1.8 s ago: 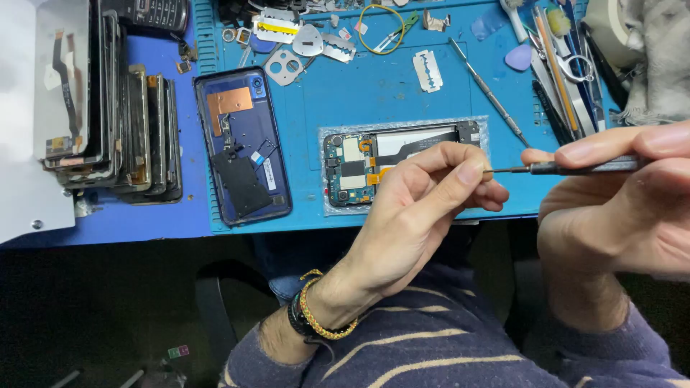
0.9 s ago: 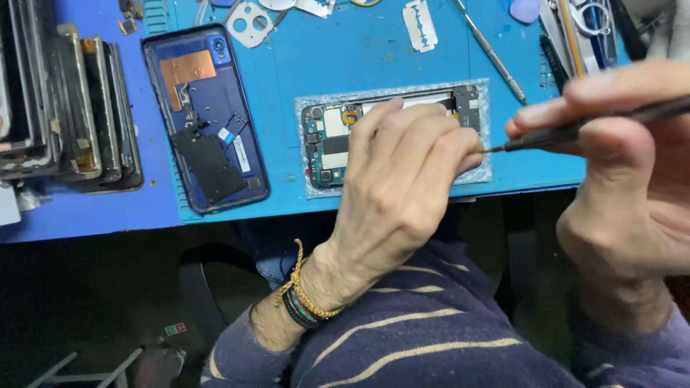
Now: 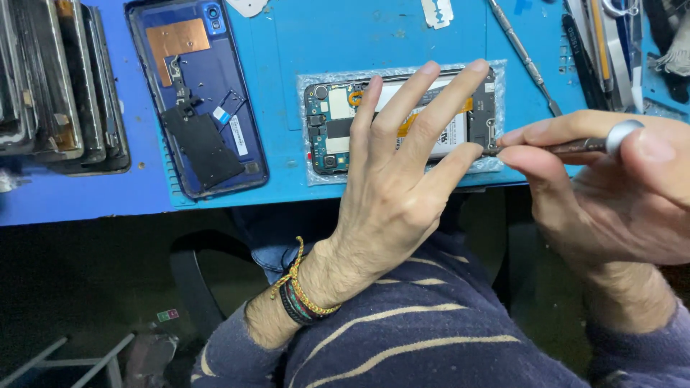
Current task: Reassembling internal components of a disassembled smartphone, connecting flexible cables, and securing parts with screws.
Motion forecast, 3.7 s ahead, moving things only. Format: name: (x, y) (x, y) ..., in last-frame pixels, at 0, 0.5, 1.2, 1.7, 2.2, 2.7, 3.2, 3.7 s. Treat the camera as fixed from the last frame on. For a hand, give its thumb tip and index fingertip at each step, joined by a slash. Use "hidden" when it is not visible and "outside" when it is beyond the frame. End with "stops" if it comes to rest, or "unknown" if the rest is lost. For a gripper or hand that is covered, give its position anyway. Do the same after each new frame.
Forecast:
dark precision screwdriver with silver cap: (566, 145) (544, 157) (536, 151) (546, 147) (549, 133) (555, 96) (199, 35) (213, 75)
left hand: (471, 164)/(470, 151) (477, 172)/(479, 53) (474, 175)/(486, 76) (472, 171)/(483, 75) (467, 164)/(479, 64) (455, 105)/(455, 43) (481, 167)/(446, 64) (488, 169)/(457, 59)
right hand: (513, 137)/(528, 138) (535, 161)/(665, 138) (532, 158)/(622, 125) (514, 156)/(592, 132) (504, 127)/(542, 122) (528, 85)/(518, 107) (213, 56)/(147, 53) (219, 54)/(180, 54)

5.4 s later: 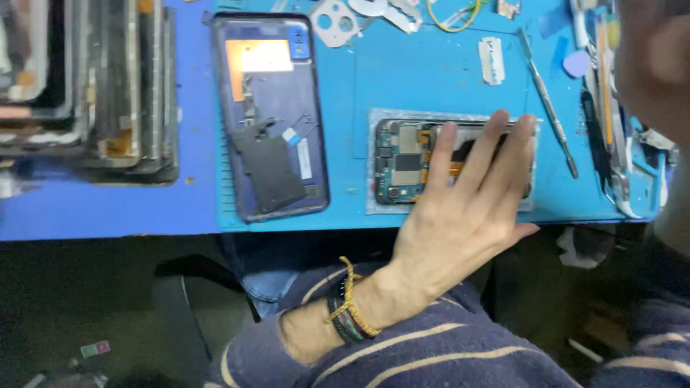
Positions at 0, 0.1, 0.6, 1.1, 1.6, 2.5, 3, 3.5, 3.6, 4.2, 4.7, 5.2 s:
dark precision screwdriver with silver cap: hidden hidden (649, 184) (588, 146) (572, 156) (588, 150) (596, 147) (592, 148) (592, 148) (602, 147) stops
left hand: (527, 232)/(524, 139) (533, 226)/(533, 144) (534, 185)/(540, 124) (570, 236)/(561, 161) (547, 232)/(544, 164) (543, 231)/(541, 163) (545, 230)/(540, 163) (542, 229)/(540, 163) (542, 230)/(540, 163) (548, 227)/(539, 166) (546, 222)/(543, 165) (545, 221)/(544, 168)
right hand: (517, 21)/(517, 8) (602, 37)/(604, 36) (614, 160)/(628, 156) (564, 134)/(578, 124) (547, 148)/(549, 131) unknown

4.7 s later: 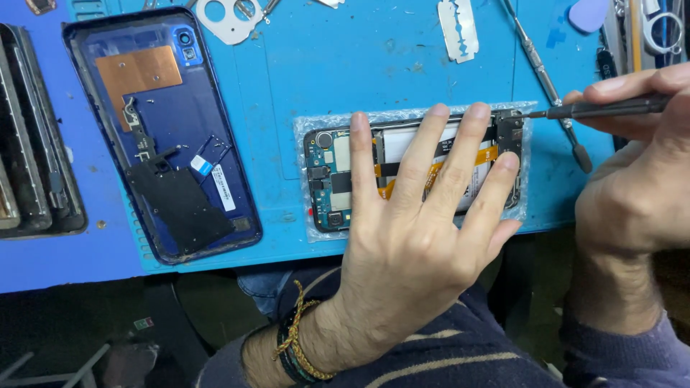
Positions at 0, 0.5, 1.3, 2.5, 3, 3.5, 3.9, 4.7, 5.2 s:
dark precision screwdriver with silver cap: (606, 109) (603, 113) (604, 97) (632, 113) (629, 102) (501, 3) (211, 121) (219, 148) (219, 147)
left hand: (514, 229)/(507, 159) (512, 229)/(508, 162) (513, 232)/(507, 166) (514, 254)/(512, 170) (515, 255)/(514, 171) (495, 212)/(489, 172) (468, 202)/(457, 153) (480, 208)/(481, 148) (490, 231)/(485, 152)
right hand: (683, 129)/(636, 106) (677, 138)/(634, 112) (627, 106)/(590, 71) (581, 120)/(579, 88) (603, 111)/(609, 64) (450, 54)/(430, 40) (234, 125)/(158, 123) (210, 92)/(161, 74) (222, 98)/(160, 85)

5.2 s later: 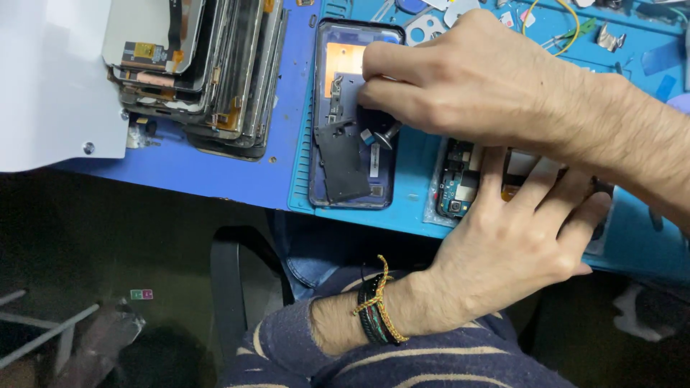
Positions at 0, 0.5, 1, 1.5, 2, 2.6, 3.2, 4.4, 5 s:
dark precision screwdriver with silver cap: (389, 135) (660, 116) outside outside outside outside outside outside outside
left hand: (581, 258)/(597, 188) (576, 277)/(601, 201) (645, 251)/(652, 212) (681, 230)/outside (671, 197)/outside (673, 205)/(686, 183) (632, 204)/(631, 200) (549, 281)/(607, 212) (537, 248)/(600, 216)
right hand: (408, 101)/(374, 81) (582, 91)/(608, 70) (666, 221)/(668, 218) (645, 229)/(621, 225) outside outside outside (680, 217)/(689, 214) outside

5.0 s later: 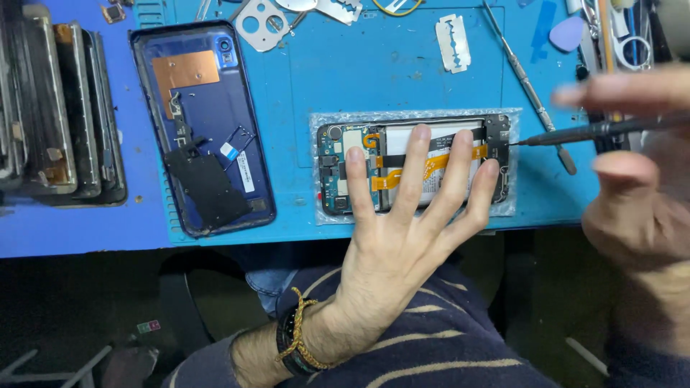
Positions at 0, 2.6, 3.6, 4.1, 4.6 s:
dark precision screwdriver with silver cap: (598, 130) (573, 89) hidden hidden (501, 145)
black plastic motherboard cover: (206, 186) (225, 204) (335, 159) (332, 176) (344, 181)
left hand: (448, 208)/(488, 162) (178, 221)/(138, 208) (304, 270)/(244, 131) (327, 239)/(310, 119) (345, 236)/(341, 132)
right hand: (587, 149)/(589, 110) (571, 113)/(562, 98) (339, 128)/(337, 17) (342, 121)/(333, 3) (540, 141)/(560, 104)

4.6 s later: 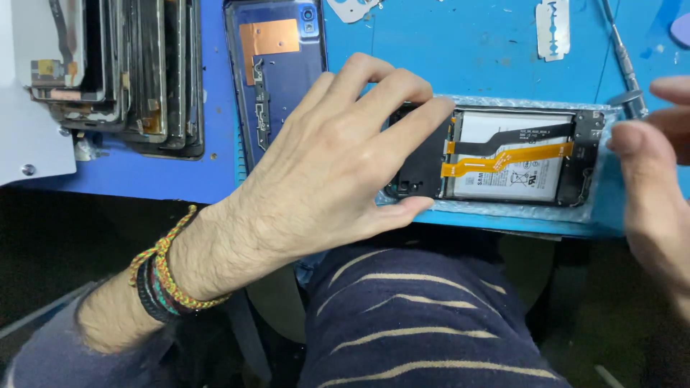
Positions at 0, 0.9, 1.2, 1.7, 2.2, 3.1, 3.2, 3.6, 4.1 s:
left hand: (418, 207)/(443, 101) (422, 208)/(448, 109) (419, 207)/(442, 115) (420, 202)/(439, 107) (427, 202)/(435, 112) (403, 200)/(407, 112) (405, 202)/(408, 116) (410, 203)/(405, 112) (384, 220)/(387, 155)
right hand: (625, 145)/(654, 109) (575, 183)/(594, 162) (468, 228)/(461, 170) (484, 223)/(444, 168) (496, 221)/(449, 165) (488, 232)/(444, 165) (487, 237)/(442, 162) (492, 240)/(436, 165) (494, 230)/(440, 158)

